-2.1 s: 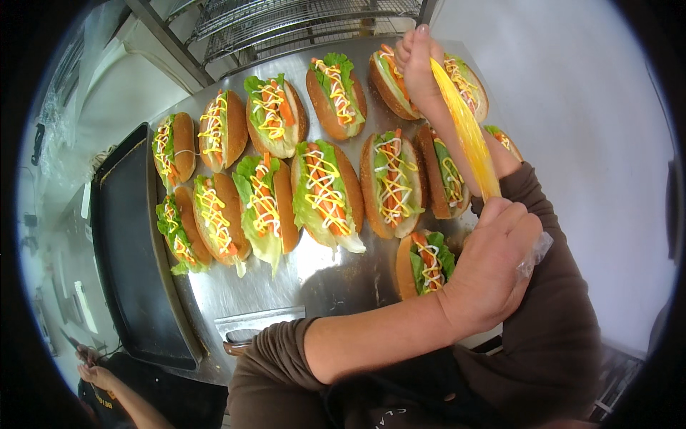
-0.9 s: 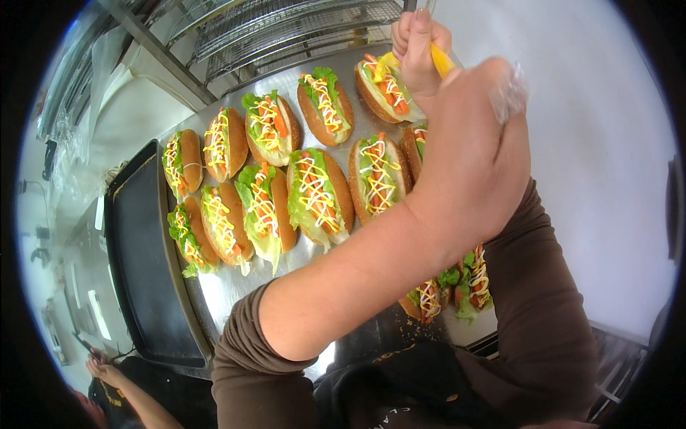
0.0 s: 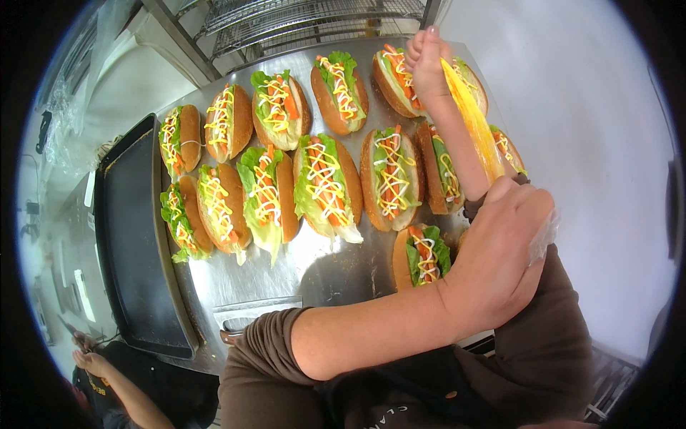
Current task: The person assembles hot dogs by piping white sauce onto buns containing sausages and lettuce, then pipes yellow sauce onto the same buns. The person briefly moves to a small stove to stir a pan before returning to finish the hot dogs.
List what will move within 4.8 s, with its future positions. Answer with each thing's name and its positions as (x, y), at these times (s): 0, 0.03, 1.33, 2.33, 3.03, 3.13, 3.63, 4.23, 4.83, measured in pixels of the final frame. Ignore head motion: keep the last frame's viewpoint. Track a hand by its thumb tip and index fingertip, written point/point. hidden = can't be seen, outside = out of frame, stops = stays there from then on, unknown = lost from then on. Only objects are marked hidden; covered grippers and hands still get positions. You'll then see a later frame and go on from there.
yellow sauce piping bag: (472, 116) (469, 117) (459, 185) (474, 229) (479, 250) (478, 256) (464, 264) (478, 281) (360, 349)
left hand: (531, 233)/(543, 224) (530, 235)/(543, 225) (514, 326)/(521, 318) (510, 363)/(522, 362) (520, 381)/(525, 383) (521, 385)/(524, 388) (520, 388)/(522, 392) (508, 403)/(516, 403) outside
right hand: (435, 28)/(427, 57) (431, 28)/(423, 57) (403, 68)/(402, 103) (400, 101)/(408, 125) (410, 169)/(422, 157) (410, 165)/(422, 158) (393, 168)/(403, 161) (409, 179)/(405, 170) (395, 242)/(383, 245)

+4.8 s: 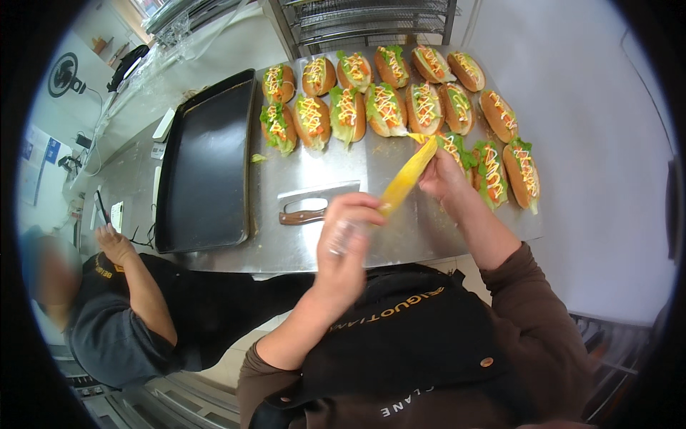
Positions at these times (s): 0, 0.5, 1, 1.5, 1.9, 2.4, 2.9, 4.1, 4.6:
yellow sauce piping bag: (408, 176) (365, 237) (379, 249) (462, 281) (439, 237) hidden hidden hidden hidden
left hand: (362, 226)/(380, 223) (298, 243)/(308, 245) (325, 222)/(332, 219) (357, 313)/(362, 311) (323, 349)/(330, 348) (323, 338)/(329, 338) (315, 308)/(320, 310) (304, 392)/(287, 382) (334, 406)/(317, 399)
right hand: (428, 140)/(421, 140) (384, 196)/(375, 200) (401, 252)/(395, 249) (468, 288)/(465, 288) (450, 225)/(452, 222) (448, 213)/(454, 205) (416, 286)/(416, 284) (216, 346)/(211, 365) (266, 375)/(270, 385)

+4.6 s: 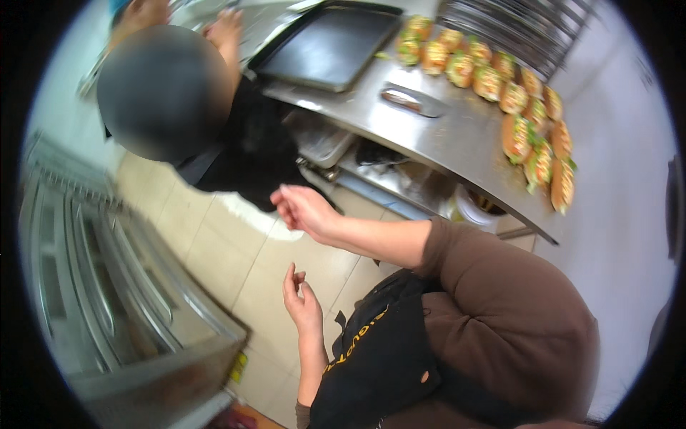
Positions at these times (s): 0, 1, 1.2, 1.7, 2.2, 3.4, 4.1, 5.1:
wooden-handled cleaver knife: (412, 101) (412, 101) (412, 101) (412, 101) hidden outside outside hidden
left hand: (305, 286)/(295, 265) (498, 153)/(497, 134) (491, 156)/(497, 135) (409, 239)/(410, 228) (347, 353)/(343, 348) outside outside outside
right hand: (283, 187)/(274, 204) (542, 205)/(538, 206) (543, 199)/(539, 200) (428, 148)/(421, 131) (375, 118)/(375, 109) outside outside outside

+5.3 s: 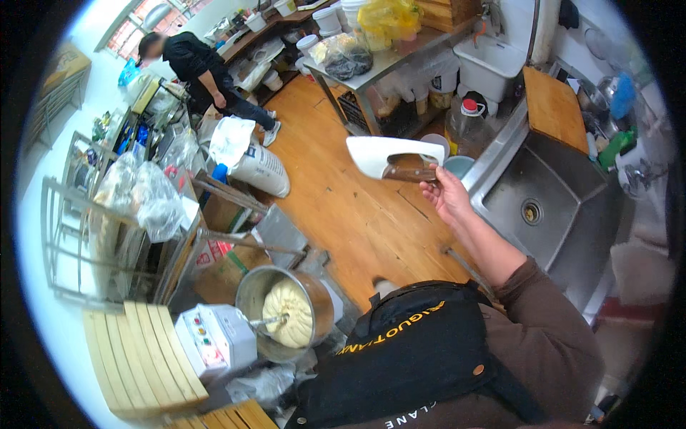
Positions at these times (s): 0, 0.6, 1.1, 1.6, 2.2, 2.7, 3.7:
wooden-handled cleaver knife: (394, 160) (418, 78) (441, 76) hidden hidden hidden hidden
left hand: (343, 345)/(343, 347) (278, 237)/(285, 243) (287, 199)/(291, 207) (277, 168)/(278, 177) (250, 114)/(249, 116) (256, 62)/(263, 63) (271, 54)/(274, 62)
right hand: (439, 167)/(430, 167) (430, 89)/(427, 91) (447, 78)/(446, 80) (467, 94)/(465, 97) (338, 120)/(345, 122) (260, 48)/(260, 49) (270, 35)/(271, 36)

